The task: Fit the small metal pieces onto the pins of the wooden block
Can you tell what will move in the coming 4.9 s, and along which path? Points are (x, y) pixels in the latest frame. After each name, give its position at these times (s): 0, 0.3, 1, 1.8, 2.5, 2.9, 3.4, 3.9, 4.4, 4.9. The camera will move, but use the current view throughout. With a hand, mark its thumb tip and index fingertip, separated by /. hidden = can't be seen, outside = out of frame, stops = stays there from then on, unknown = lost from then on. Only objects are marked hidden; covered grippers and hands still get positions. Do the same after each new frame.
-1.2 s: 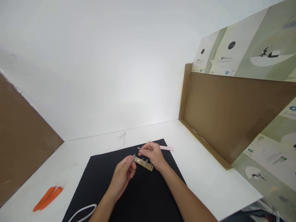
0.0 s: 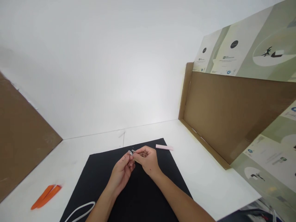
thin metal-tipped nail art tool: (134, 151) (134, 152) (134, 152) (134, 152) (134, 153) (132, 157) (133, 153) (132, 157) (133, 153) (131, 159)
right hand: (133, 154)/(136, 153) (133, 154)/(136, 155) (132, 154)/(135, 155) (134, 154)/(137, 155) (133, 155)/(137, 155) (132, 158)/(136, 158) (133, 156)/(137, 155) (131, 159)/(136, 159) (133, 155)/(137, 155) (131, 160)/(135, 159)

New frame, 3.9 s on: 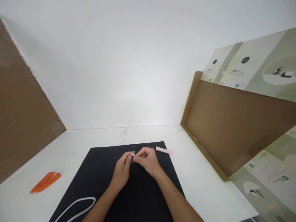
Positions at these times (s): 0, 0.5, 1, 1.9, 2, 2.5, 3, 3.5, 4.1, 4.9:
thin metal-tipped nail art tool: (134, 155) (135, 152) (132, 157) (133, 154) (134, 154) (138, 149) (135, 154) (137, 150) (134, 155) (135, 152)
right hand: (133, 157)/(137, 157) (135, 154)/(138, 154) (132, 158)/(136, 158) (134, 157)/(137, 156) (134, 156)/(138, 155) (138, 150)/(141, 152) (135, 156)/(139, 156) (137, 152)/(140, 153) (134, 157)/(138, 157) (135, 154)/(139, 154)

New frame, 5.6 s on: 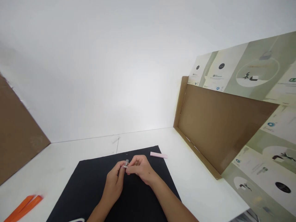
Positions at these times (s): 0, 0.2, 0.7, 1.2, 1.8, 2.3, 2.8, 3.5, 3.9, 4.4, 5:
thin metal-tipped nail art tool: (126, 166) (129, 159) (127, 164) (128, 163) (131, 159) (127, 164) (129, 160) (127, 165) (129, 159) (127, 164) (130, 160)
right hand: (125, 170)/(130, 168) (128, 162)/(133, 161) (128, 167)/(132, 165) (129, 166)/(133, 164) (131, 161)/(134, 161) (128, 167)/(132, 166) (129, 164)/(133, 162) (127, 169)/(132, 167) (130, 162)/(134, 161) (127, 168)/(132, 166) (130, 164)/(134, 162)

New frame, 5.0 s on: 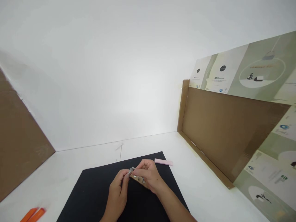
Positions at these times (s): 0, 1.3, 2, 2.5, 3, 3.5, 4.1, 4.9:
thin metal-tipped nail art tool: (134, 168) (139, 164) (137, 166) (140, 161) (134, 171) (133, 174) (134, 171) (134, 170)
small metal stand with gray nail tip: (130, 171) (133, 175) (135, 177) (133, 173) (130, 171) stops
left hand: (130, 174)/(133, 171) (134, 175)/(137, 177) (136, 176)/(139, 181) (133, 174)/(135, 177) (130, 172)/(132, 172) (131, 173)/(134, 172) (132, 172)/(135, 173) (134, 173)/(137, 173)
right hand: (134, 172)/(138, 170) (139, 167)/(143, 166) (137, 169)/(142, 168) (140, 165)/(144, 165) (133, 175)/(138, 172) (132, 179)/(138, 175) (133, 175)/(139, 172) (134, 175)/(139, 172)

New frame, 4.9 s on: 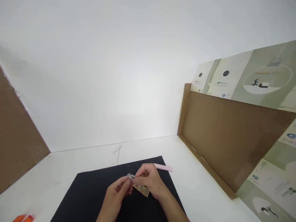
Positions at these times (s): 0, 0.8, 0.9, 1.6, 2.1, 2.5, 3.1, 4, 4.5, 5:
thin metal-tipped nail art tool: (133, 176) (135, 172) (135, 173) (134, 176) (137, 169) (135, 172) (136, 173) (136, 173) (137, 169) (137, 170)
small metal stand with gray nail tip: (129, 176) (131, 176) (131, 177) (131, 178) (130, 178) (129, 176) (128, 179) (133, 180) (135, 181) (135, 181)
left hand: (132, 179)/(135, 179) (133, 179)/(135, 184) (134, 180)/(136, 185) (135, 180)/(137, 186) (134, 180)/(137, 186) (134, 179)/(137, 186) (133, 181)/(135, 182) (132, 181)/(133, 187) (134, 188)/(136, 187) (137, 188)/(140, 186)
right hand: (133, 181)/(138, 178) (135, 176)/(140, 174) (134, 178)/(140, 175) (134, 181)/(140, 178) (135, 173)/(141, 173) (133, 176)/(139, 175) (135, 178)/(139, 177) (136, 176)/(139, 175) (137, 173)/(141, 173) (136, 174)/(140, 173)

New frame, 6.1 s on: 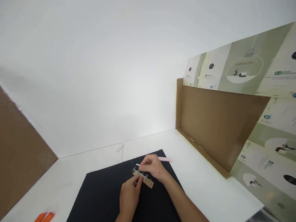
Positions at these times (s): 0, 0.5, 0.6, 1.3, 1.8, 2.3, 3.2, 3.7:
thin metal-tipped nail art tool: (138, 165) (139, 164) (139, 164) (138, 165) (139, 164) (134, 175) (135, 169) (136, 167)
small metal stand with gray nail tip: (142, 175) (142, 175) (142, 175) (143, 176) (140, 175) (134, 172) stops
left hand: (141, 176)/(143, 181) (142, 175)/(141, 175) (142, 175)/(141, 176) (142, 178)/(144, 177) (140, 176)/(141, 178) (135, 174)/(135, 172) (134, 172)/(136, 170) (134, 173)/(136, 169)
right hand: (138, 168)/(141, 167) (139, 167)/(142, 166) (139, 167)/(142, 165) (138, 169)/(141, 167) (139, 167)/(142, 165) (135, 177)/(138, 174) (134, 172)/(138, 171) (135, 170)/(139, 169)

